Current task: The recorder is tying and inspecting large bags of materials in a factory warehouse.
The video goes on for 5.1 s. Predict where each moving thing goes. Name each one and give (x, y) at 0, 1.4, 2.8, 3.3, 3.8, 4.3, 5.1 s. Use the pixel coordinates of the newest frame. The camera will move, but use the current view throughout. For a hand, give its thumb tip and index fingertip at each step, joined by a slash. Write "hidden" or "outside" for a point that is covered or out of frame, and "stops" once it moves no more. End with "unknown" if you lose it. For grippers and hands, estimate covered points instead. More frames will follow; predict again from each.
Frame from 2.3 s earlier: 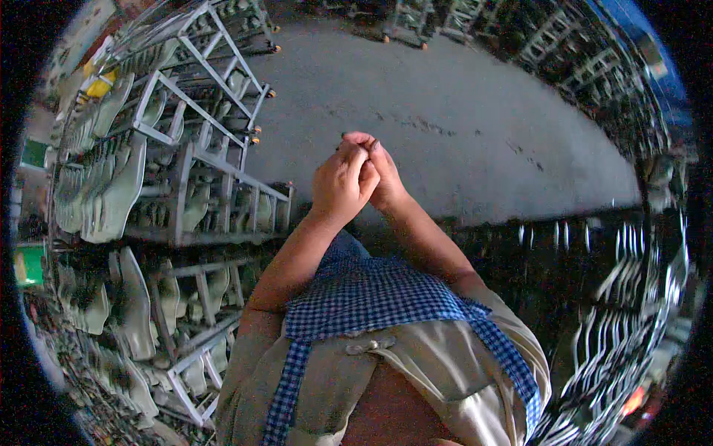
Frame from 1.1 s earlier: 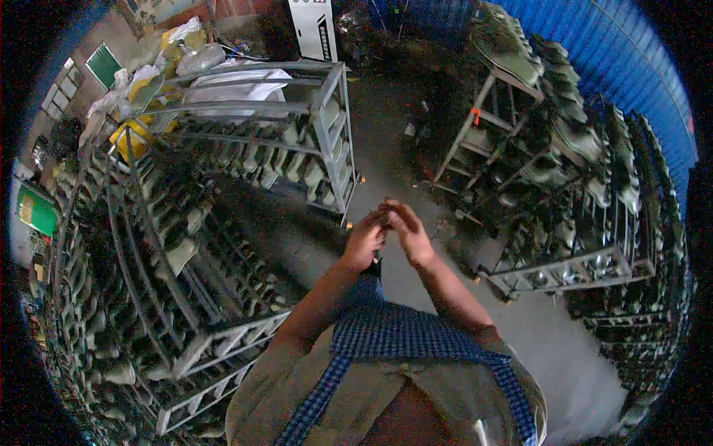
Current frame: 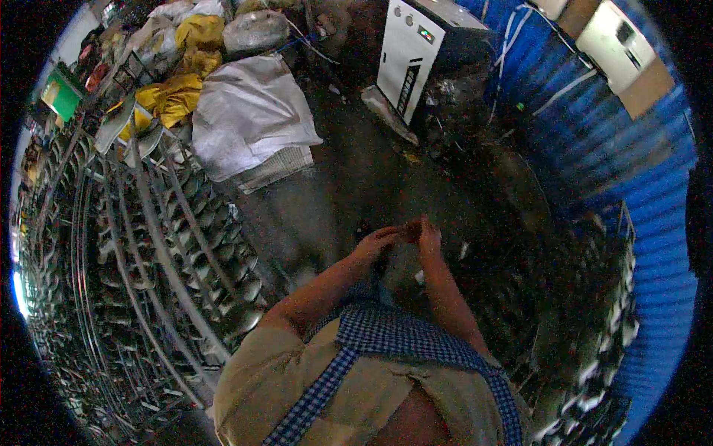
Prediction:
blue hose with valve: (299, 42) (279, 58) (257, 36) (259, 40) (268, 52) (272, 66) (270, 67)
left hand: (393, 238)/(396, 232) (282, 72)/(284, 76) (268, 53)/(272, 55) (271, 54)/(275, 55) (283, 66)/(285, 67) (278, 75)/(283, 76) (246, 72)/(250, 73)
right hand: (435, 218)/(425, 220) (289, 59)/(288, 55) (267, 45)/(272, 48) (269, 47)/(275, 50) (276, 54)/(280, 57) (279, 68)/(281, 69) (259, 74)/(257, 78)

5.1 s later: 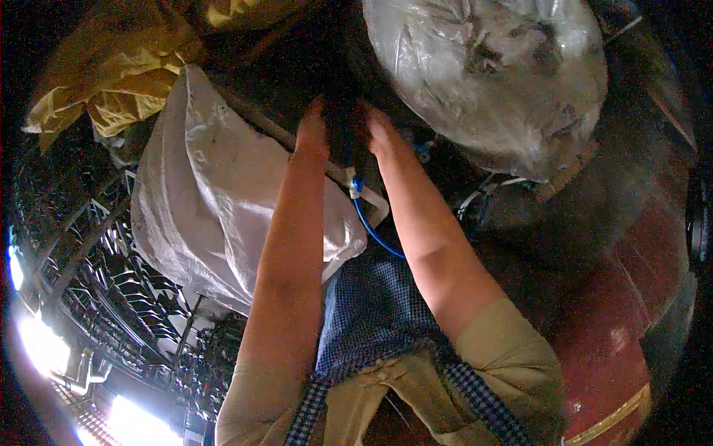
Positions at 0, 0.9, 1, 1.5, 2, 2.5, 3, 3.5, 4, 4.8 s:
blue hose with valve: (353, 185) (348, 195) (349, 196) (356, 192) (347, 198) (344, 195) (338, 189) stops
white woven sack: (223, 195) (223, 195) (236, 203) (231, 197) (211, 200) (205, 205) (199, 194) stops
small brown cup: hidden hidden hidden hidden hidden (328, 249) (356, 246) (332, 243) stops
left hand: (320, 94)/(335, 93) (335, 227)/(330, 224) (331, 228)/(327, 221) (355, 222)/(353, 212) (324, 222)/(325, 211) (323, 254)/(325, 228) (360, 255)/(345, 223) (341, 252)/(313, 221) (295, 66)/(302, 63) (300, 36)/(310, 19)
right hand: (357, 100)/(345, 100) (345, 126)/(350, 123) (347, 125)/(351, 121) (353, 121)/(361, 114) (337, 125)/(354, 115) (335, 122)/(352, 113) (314, 133)/(319, 118) (331, 145)/(330, 135) (348, 60)/(336, 60) (343, 28)/(320, 12)

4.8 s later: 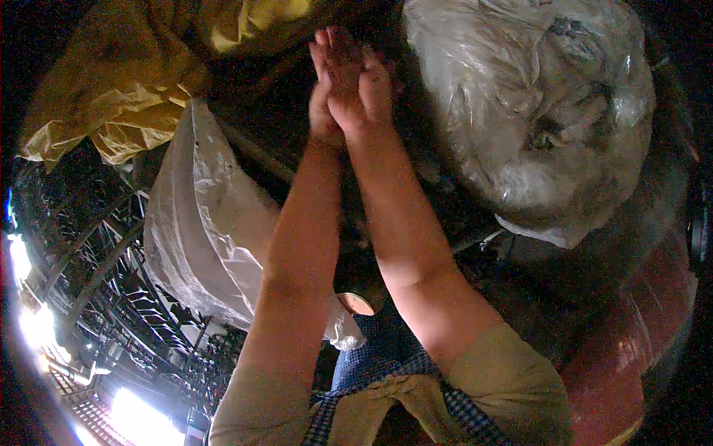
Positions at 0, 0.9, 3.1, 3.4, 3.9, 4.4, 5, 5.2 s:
left hand: (321, 73)/(332, 48) (320, 99)/(342, 101) (370, 85)/(375, 83) (355, 84)/(365, 86) (362, 92)/(357, 83) (341, 93)/(357, 85) (338, 83)/(355, 91) (357, 92)/(361, 92)
right hand: (372, 62)/(344, 39) (324, 113)/(324, 107) (365, 91)/(360, 96) (350, 100)/(355, 96) (365, 83)/(348, 78) (343, 63)/(333, 57) (348, 93)/(348, 89) (359, 89)/(346, 87)

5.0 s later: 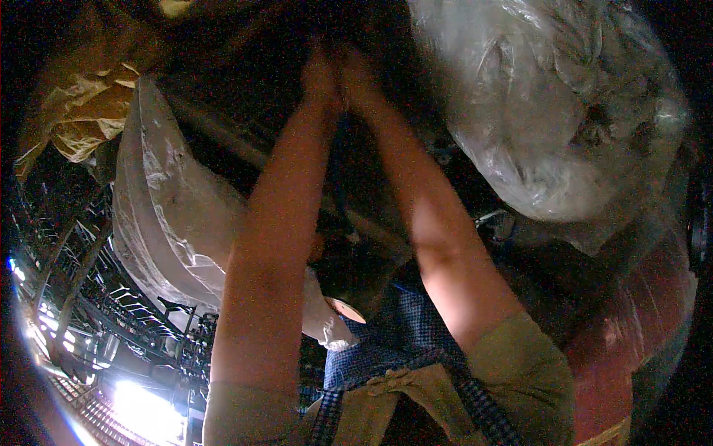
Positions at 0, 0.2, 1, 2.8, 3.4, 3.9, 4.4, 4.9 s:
left hand: (320, 42)/(341, 51) (343, 50)/(348, 52) (370, 89)/(362, 64) (344, 63)/(346, 62) (343, 73)/(352, 69) (341, 83)/(342, 77) (345, 86)/(336, 80) (347, 87)/(339, 79)
right hand: (332, 54)/(332, 49) (346, 47)/(330, 45) (352, 47)/(328, 52) (346, 59)/(342, 71) (347, 73)/(340, 73) (350, 81)/(347, 79) (355, 86)/(350, 86) (357, 84)/(355, 83)

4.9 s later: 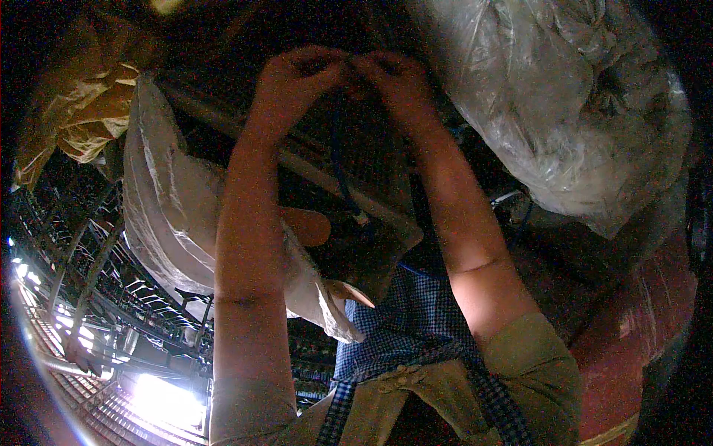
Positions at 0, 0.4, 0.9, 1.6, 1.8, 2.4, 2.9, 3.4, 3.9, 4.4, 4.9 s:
left hand: (345, 69)/(338, 61) (349, 74)/(343, 65) (342, 75)/(338, 65) (333, 70)/(331, 61) (329, 56)/(347, 57) (335, 39)/(349, 34) (352, 38)/(350, 34) (324, 46)/(324, 37) (340, 55)/(332, 47) (342, 68)/(346, 37) (338, 73)/(346, 46)
right hand: (357, 65)/(356, 65) (357, 66)/(356, 68) (355, 66)/(352, 67) (364, 56)/(352, 53) (334, 64)/(334, 51) (355, 44)/(335, 37) (342, 49)/(331, 45) (315, 55)/(325, 46) (333, 37)/(322, 42) (329, 15)/(343, 17) (311, 44)/(340, 26)

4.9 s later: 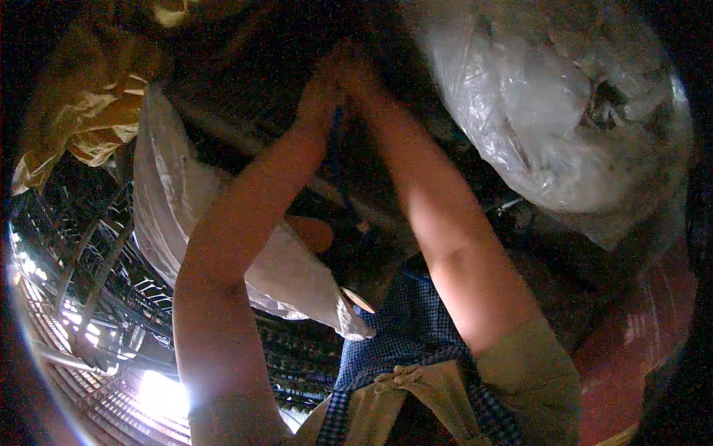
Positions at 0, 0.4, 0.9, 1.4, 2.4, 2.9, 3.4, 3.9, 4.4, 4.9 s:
left hand: (347, 80)/(355, 52) (348, 91)/(346, 55) (347, 109)/(339, 65) (338, 109)/(338, 69) (332, 109)/(344, 69) (332, 111)/(345, 69) (330, 115)/(340, 71) (332, 115)/(345, 68) (331, 111)/(340, 67) (332, 111)/(339, 71)
right hand: (320, 50)/(349, 31) (352, 32)/(353, 29) (340, 55)/(339, 52) (344, 58)/(347, 54) (345, 66)/(346, 58) (353, 66)/(353, 58) (348, 68)/(351, 56) (363, 64)/(369, 52) (352, 61)/(354, 54) (345, 63)/(347, 59)

